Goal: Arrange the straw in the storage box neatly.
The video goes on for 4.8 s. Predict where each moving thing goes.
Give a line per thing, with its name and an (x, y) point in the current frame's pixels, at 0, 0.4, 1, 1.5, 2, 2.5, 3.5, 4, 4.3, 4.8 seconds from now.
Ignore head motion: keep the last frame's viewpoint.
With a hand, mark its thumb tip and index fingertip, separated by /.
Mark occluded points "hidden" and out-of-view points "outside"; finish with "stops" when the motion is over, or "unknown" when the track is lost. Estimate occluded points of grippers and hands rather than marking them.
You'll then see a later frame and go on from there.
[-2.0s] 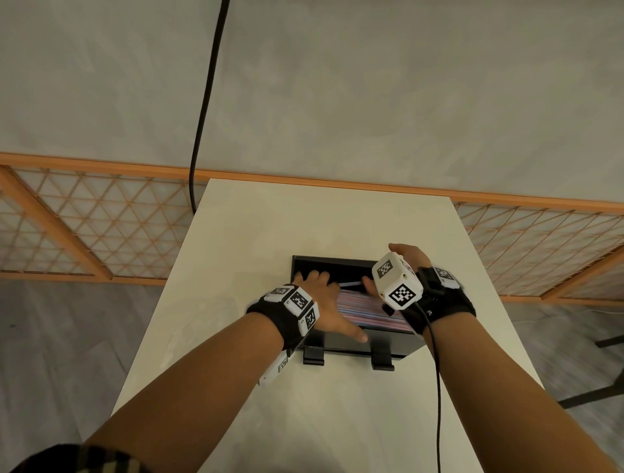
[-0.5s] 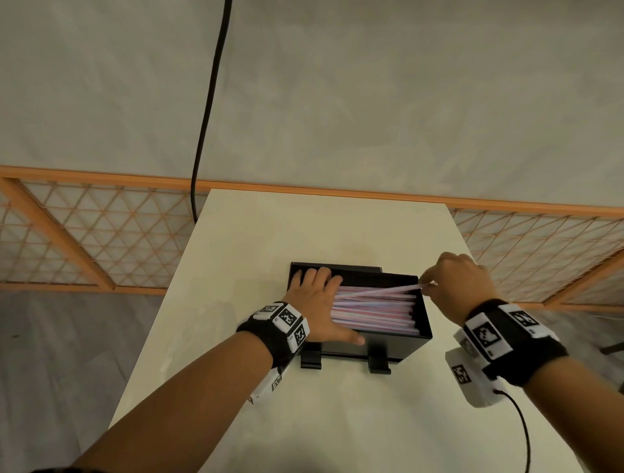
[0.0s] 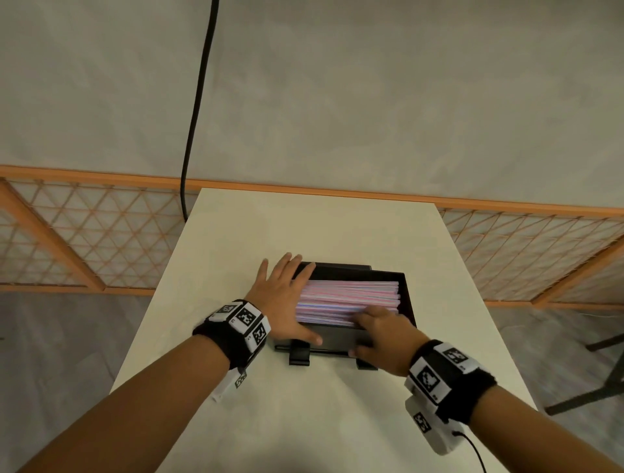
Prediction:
black storage box: (346, 310) (346, 310) (346, 310) (346, 310) (337, 309) (344, 308) (344, 310) (345, 299) (338, 304) (334, 297)
left hand: (323, 338)/(312, 261) (323, 336)/(306, 257) (326, 328)/(296, 257) (330, 339)/(310, 280) (281, 291)/(277, 286) (294, 290)/(294, 268) (274, 299)/(275, 318) (272, 293)/(279, 307) (269, 294)/(275, 311) (263, 286)/(268, 304)
right hand: (349, 349)/(349, 318) (356, 343)/(361, 320) (353, 294)/(379, 274) (347, 312)/(364, 301) (385, 292)/(383, 274) (344, 307)/(343, 285) (411, 302)/(421, 322) (410, 314)/(416, 314) (404, 296)/(411, 311) (398, 292)/(408, 311)

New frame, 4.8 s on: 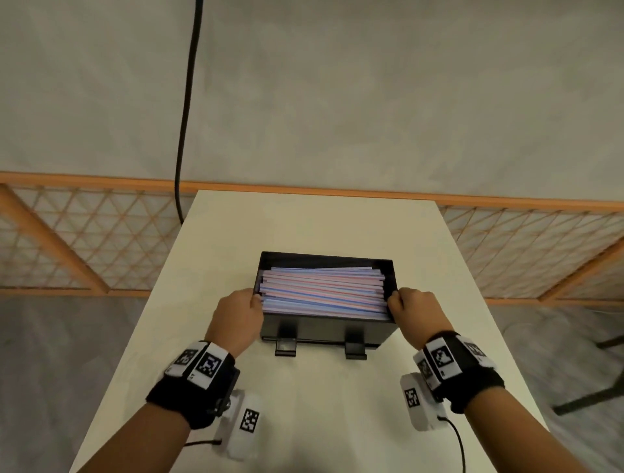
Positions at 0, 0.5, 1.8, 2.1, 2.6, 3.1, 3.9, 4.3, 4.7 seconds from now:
left hand: (253, 290)/(257, 308) (250, 294)/(254, 317) (319, 324)/(283, 289) (320, 322)/(288, 271) (324, 326)/(299, 274) (325, 337)/(306, 270) (321, 335)/(305, 272) stops
right hand: (391, 293)/(401, 313) (390, 296)/(397, 315) (327, 301)/(351, 279) (334, 295)/(361, 275) (331, 299)/(361, 285) (324, 295)/(359, 281) (313, 288)/(358, 289) (314, 296)/(347, 283) (350, 319)/(352, 296)

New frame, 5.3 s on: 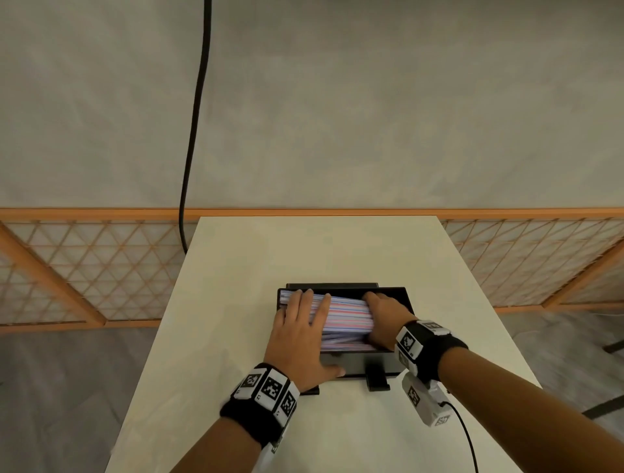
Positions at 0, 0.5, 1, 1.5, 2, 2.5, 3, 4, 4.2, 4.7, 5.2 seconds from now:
black storage box: (344, 331) (344, 331) (344, 331) (346, 331) (345, 332) (352, 331) (352, 317) (341, 333) stops
bunch of pink and blue straws: (337, 319) (341, 325) (349, 326) (342, 326) (352, 325) (352, 325) (352, 325) (352, 325) (352, 325) (347, 322) (347, 322)
left hand: (346, 366)/(327, 292) (341, 363)/(320, 298) (358, 359)/(331, 293) (296, 330)/(301, 312) (281, 327)/(295, 330) (281, 326)/(297, 330) (280, 323)/(296, 309) (268, 330)/(285, 339) (272, 331)/(289, 338) (313, 339)/(292, 303) (345, 346)/(314, 306)
right hand: (363, 337)/(363, 304) (363, 339)/(362, 298) (365, 362)/(382, 348) (365, 356)/(365, 316) (415, 326)/(412, 327) (427, 324)/(423, 329) (432, 324)/(421, 315) (414, 329)/(405, 329) (418, 329)/(408, 329) (384, 326)/(391, 303) (368, 334)/(370, 302)

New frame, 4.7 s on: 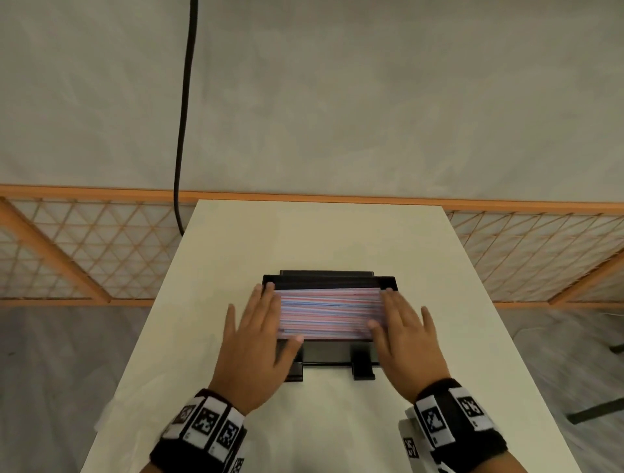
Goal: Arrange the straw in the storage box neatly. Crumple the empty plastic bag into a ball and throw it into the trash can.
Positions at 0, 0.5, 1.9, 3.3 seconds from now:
bunch of pink and blue straws: (328, 313) (328, 313) (327, 314) (315, 321)
clear plastic bag: (146, 405) (146, 405) (146, 405) (218, 436)
left hand: (296, 328)/(278, 291) (328, 337)/(301, 294) (303, 347)/(305, 339) (222, 419)/(237, 421)
right hand: (371, 318)/(382, 294) (352, 326)/(361, 292) (351, 335)/(351, 338) (245, 404)/(222, 397)

